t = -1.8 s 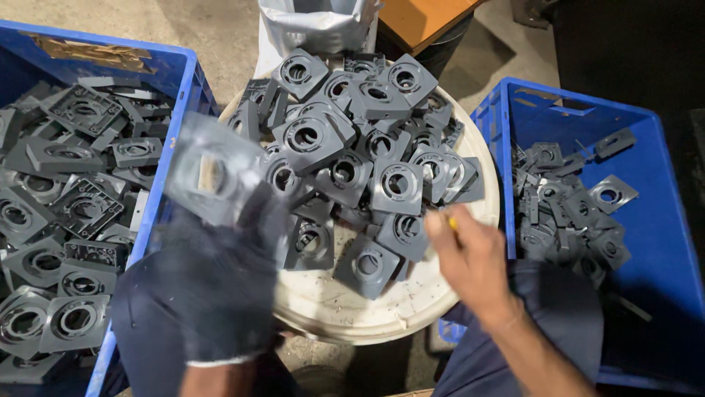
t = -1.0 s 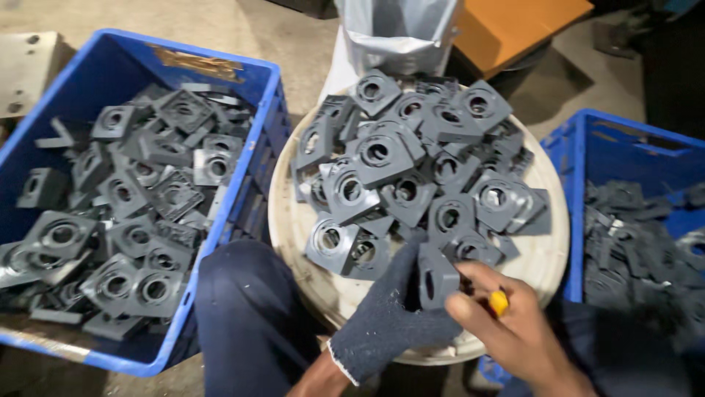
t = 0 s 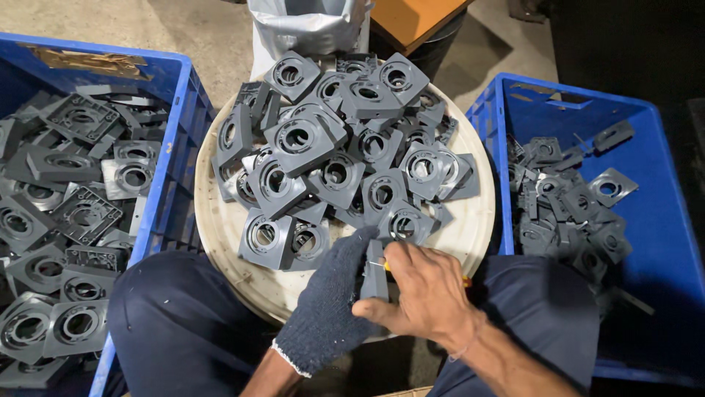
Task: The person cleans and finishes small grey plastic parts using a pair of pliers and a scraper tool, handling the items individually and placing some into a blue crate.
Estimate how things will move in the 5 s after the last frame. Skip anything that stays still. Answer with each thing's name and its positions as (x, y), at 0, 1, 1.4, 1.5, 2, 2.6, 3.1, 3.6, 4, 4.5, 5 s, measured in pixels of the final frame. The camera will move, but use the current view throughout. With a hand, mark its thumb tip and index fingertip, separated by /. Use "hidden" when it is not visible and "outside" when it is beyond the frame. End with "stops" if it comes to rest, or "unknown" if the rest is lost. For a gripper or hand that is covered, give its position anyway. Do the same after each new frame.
yellow-handled scraper knife: (419, 272) (407, 266) (421, 262) (419, 260) (410, 267) (403, 281) (407, 227) (440, 234) (406, 252) (419, 273) (409, 278)
grey square plastic part: (374, 276) (367, 258) (389, 318) (389, 314) (348, 259) (344, 258) (120, 154) stops
grey square plastic part: (405, 225) (405, 225) (405, 225) (405, 225) (405, 225) (405, 225) (382, 236) (358, 247) (362, 256) (375, 273) (371, 270)
left hand: (387, 318)/(369, 231) (391, 297)/(351, 212) (382, 284)/(395, 264) (379, 285)/(386, 260) (326, 248)/(322, 220) (314, 258)/(306, 223) (329, 273)/(304, 205) (382, 289)/(348, 204) (381, 295)/(355, 215) (384, 314)/(366, 228) (381, 312)/(363, 226)
right hand: (358, 309)/(399, 270) (371, 280)/(387, 277) (397, 280)/(399, 282) (390, 273)/(393, 271) (357, 291)/(389, 260) (353, 292)/(389, 284) (393, 237)/(406, 210) (417, 234)/(411, 213) (395, 265)/(399, 239) (365, 300)/(400, 271) (361, 297)/(399, 272)

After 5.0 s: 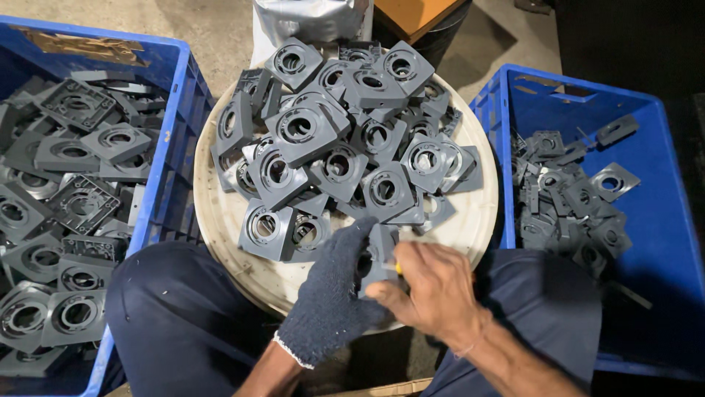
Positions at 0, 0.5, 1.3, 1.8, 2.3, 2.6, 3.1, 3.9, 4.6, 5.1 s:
yellow-handled scraper knife: (416, 271) (437, 270) (426, 250) (420, 237) (385, 302) (418, 247) (409, 243) (413, 249) (431, 268) (411, 243)
grey square plastic part: (378, 262) (389, 242) (385, 273) (381, 269) (366, 262) (378, 268) (376, 272) (379, 276) (389, 267) (353, 251)
left hand: (388, 305)/(370, 217) (383, 271)/(370, 219) (419, 334)/(397, 229) (412, 340)/(392, 225) (400, 337)/(376, 215) (407, 341)/(383, 220) (405, 356)/(392, 228) (410, 361)/(396, 230) (411, 335)/(392, 212) (336, 231)/(335, 201)
right hand: (367, 290)/(406, 264) (399, 273)/(414, 261) (418, 252)/(413, 248) (419, 245)/(412, 236) (390, 303)/(385, 287) (420, 247)/(405, 254) (408, 245)/(403, 240) (412, 248)/(418, 242) (403, 274)/(403, 271) (404, 258)/(400, 226)

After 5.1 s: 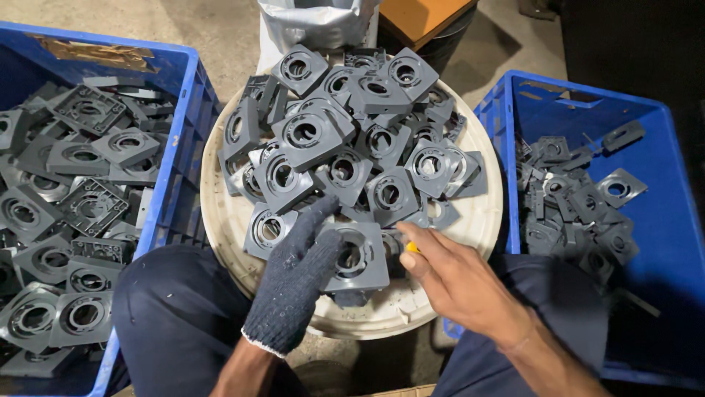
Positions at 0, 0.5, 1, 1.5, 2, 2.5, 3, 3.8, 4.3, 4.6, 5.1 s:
yellow-handled scraper knife: (412, 248) (426, 270) (404, 284) (404, 281) (421, 260) (430, 275) (406, 257) (435, 274) (425, 281) (435, 264) (419, 267)
grey square plastic part: (354, 256) (361, 268) (346, 264) hidden hidden hidden hidden hidden hidden hidden hidden
grey square plastic part: hidden hidden hidden (365, 258) (361, 262) (350, 249) (357, 262) (385, 269) (380, 261) (391, 264) (357, 254)
left hand: (336, 235)/(336, 205) (351, 245)/(345, 213) (285, 224)/(302, 202) (364, 304)/(335, 228) (390, 310)/(351, 224) (388, 286)/(352, 215) (391, 296)/(353, 219) (393, 306)/(373, 230) (396, 301)/(371, 224) (409, 303)/(368, 214) (384, 294)/(359, 216)
right hand: (405, 263)/(401, 231) (367, 312)/(404, 263) (383, 283)/(411, 279) (369, 283)/(380, 267) (391, 258)/(392, 239) (437, 285)/(428, 245) (407, 266)/(403, 250) (368, 299)/(406, 269) (370, 291)/(405, 279) (401, 270)/(410, 266) (418, 277)/(419, 242)

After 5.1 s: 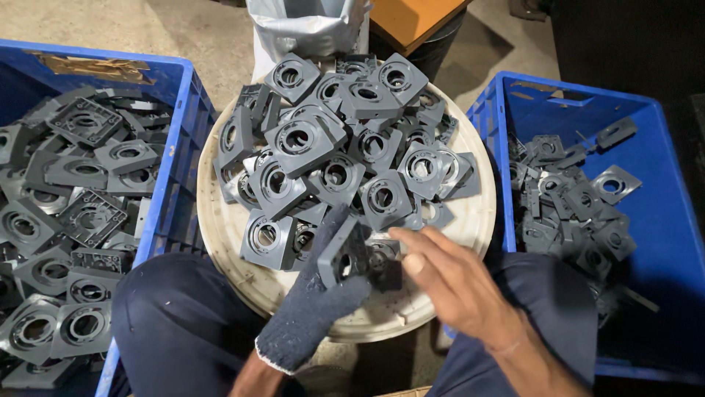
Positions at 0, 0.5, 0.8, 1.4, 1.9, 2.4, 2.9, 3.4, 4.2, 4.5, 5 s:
yellow-handled scraper knife: (404, 266) (387, 268) (398, 245) (385, 286) (434, 276) (405, 263) (415, 281) (409, 283) (442, 230) (410, 246) (380, 284)
grey square plastic part: (343, 255) (366, 265) (370, 267) (363, 270) (376, 263) (353, 267) (348, 266) (43, 185) (80, 181) stops
grey square plastic part: (382, 262) (382, 262) (382, 262) (382, 262) hidden hidden hidden (363, 256) (355, 245) (368, 262) (350, 246)
left hand: (368, 294)/(345, 218) (399, 324)/(369, 224) (397, 326)/(371, 220) (398, 341)/(371, 226) (366, 259)/(357, 216) (338, 248)/(336, 223) (330, 253)/(327, 229) (292, 236)/(283, 195) (386, 287)/(368, 220) (399, 314)/(374, 228) (385, 313)/(360, 211)
right hand: (400, 275)/(401, 241) (391, 276)/(385, 269) (403, 261)/(395, 252) (392, 283)/(386, 271) (406, 255)/(395, 259) (374, 282)/(389, 245) (360, 301)/(392, 282) (378, 289)/(368, 264) (411, 243)/(419, 211) (413, 248)/(407, 243) (389, 279)/(384, 273)

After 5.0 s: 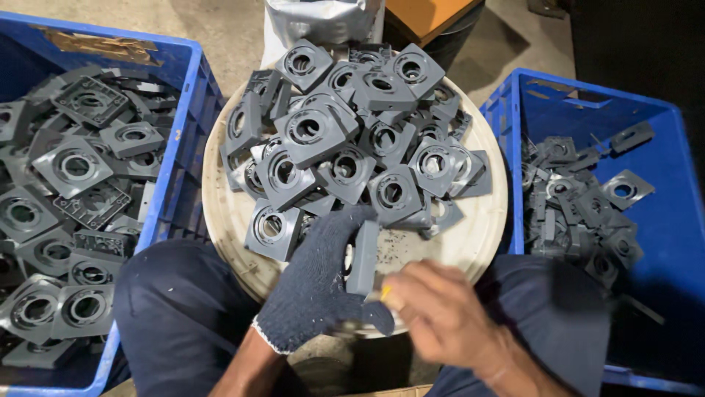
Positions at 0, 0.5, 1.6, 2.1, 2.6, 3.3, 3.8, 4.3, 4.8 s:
yellow-handled scraper knife: (388, 293) (401, 277) (416, 305) (419, 286) (422, 269) (458, 261) (406, 256) (417, 275) (427, 241)
grey square plastic part: (362, 258) (369, 273) (369, 264) (369, 260) (392, 274) (399, 289) (355, 248) (350, 254) (6, 158)
left hand: (392, 324)/(370, 214) (398, 350)/(379, 229) (375, 253)/(355, 215) (396, 307)/(366, 224) (406, 323)/(386, 232) (376, 280)/(382, 245) (332, 240)/(332, 210) (336, 258)/(335, 224) (265, 234)/(219, 202)
right hand: (398, 289)/(392, 282) (407, 279)/(398, 269) (378, 290)/(389, 280) (408, 262)/(407, 233) (389, 312)/(420, 265) (413, 263)/(421, 271) (386, 268)/(402, 234) (351, 296)/(393, 260) (411, 249)/(420, 250)

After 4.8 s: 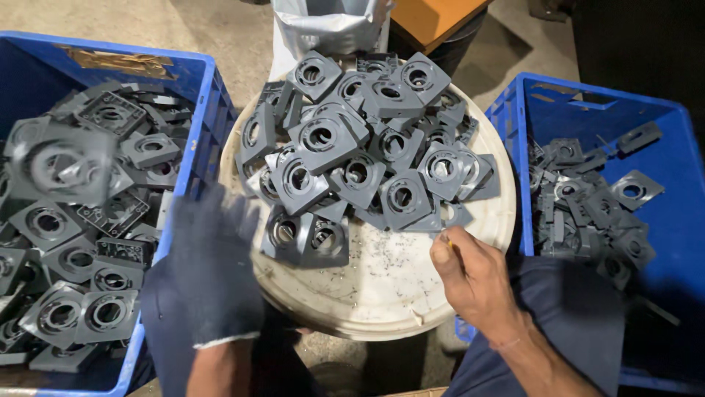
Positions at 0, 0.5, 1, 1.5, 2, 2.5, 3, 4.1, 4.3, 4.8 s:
yellow-handled scraper knife: (446, 238) (436, 251) (430, 241) (456, 276) (426, 266) (436, 266) (440, 270) (408, 298) (430, 250) (422, 288)
grey square plastic part: (286, 233) (315, 238) (353, 248) (395, 279) (392, 270) (402, 272) (382, 249) (384, 264) (388, 270) (390, 274)
left hand: (291, 234)/(247, 204) (339, 249)/(293, 212) (392, 280)/(363, 207) (419, 309)/(401, 238) (406, 300)/(386, 231) (421, 310)/(388, 222) (408, 284)/(385, 217) (421, 328)/(396, 221) (426, 342)/(404, 229) (425, 343)/(400, 226)
right hand: (432, 245)/(439, 248) (426, 257)/(426, 232) (419, 252)/(422, 242) (392, 315)/(429, 268) (388, 300)/(423, 268) (406, 276)/(424, 281) (427, 285)/(419, 257) (419, 293)/(412, 283) (436, 259)/(429, 255) (429, 284)/(421, 283)

